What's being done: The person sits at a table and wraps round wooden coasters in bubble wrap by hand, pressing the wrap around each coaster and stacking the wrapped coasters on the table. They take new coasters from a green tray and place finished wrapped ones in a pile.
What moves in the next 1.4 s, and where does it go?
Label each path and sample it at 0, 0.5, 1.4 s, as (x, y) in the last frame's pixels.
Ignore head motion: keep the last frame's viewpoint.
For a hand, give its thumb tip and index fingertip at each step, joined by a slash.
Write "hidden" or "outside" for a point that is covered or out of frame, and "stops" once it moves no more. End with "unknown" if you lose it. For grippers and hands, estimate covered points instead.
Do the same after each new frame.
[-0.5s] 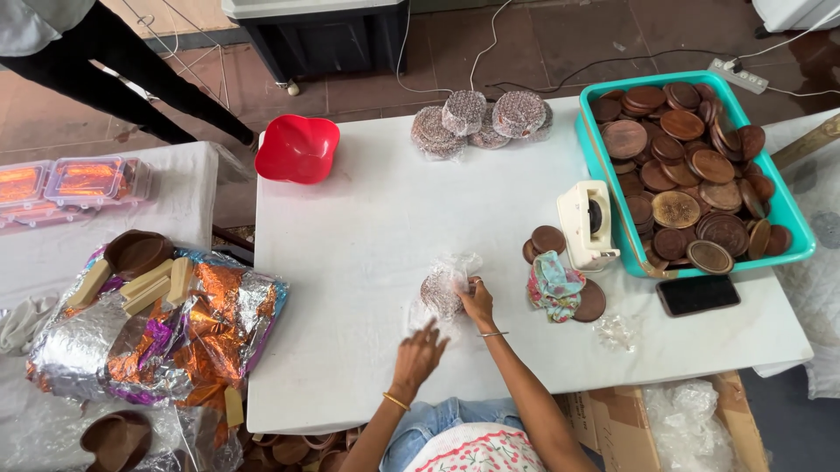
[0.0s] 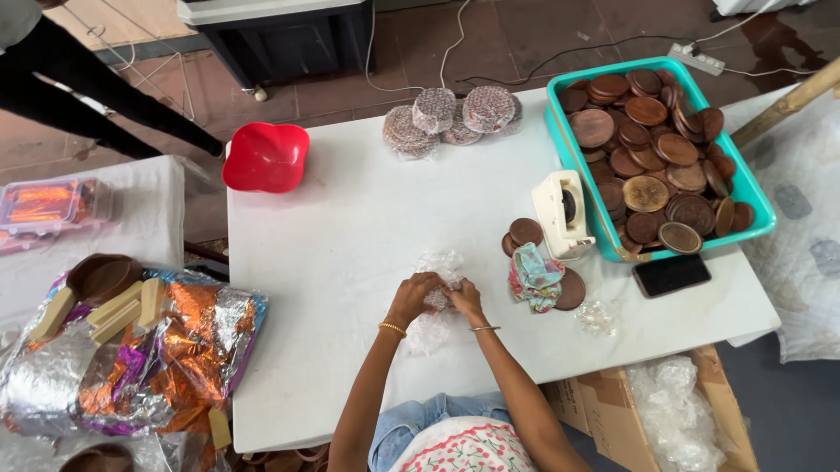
right hand: (441, 287)/(449, 279) (450, 280)/(448, 284) (503, 272)/(505, 263)

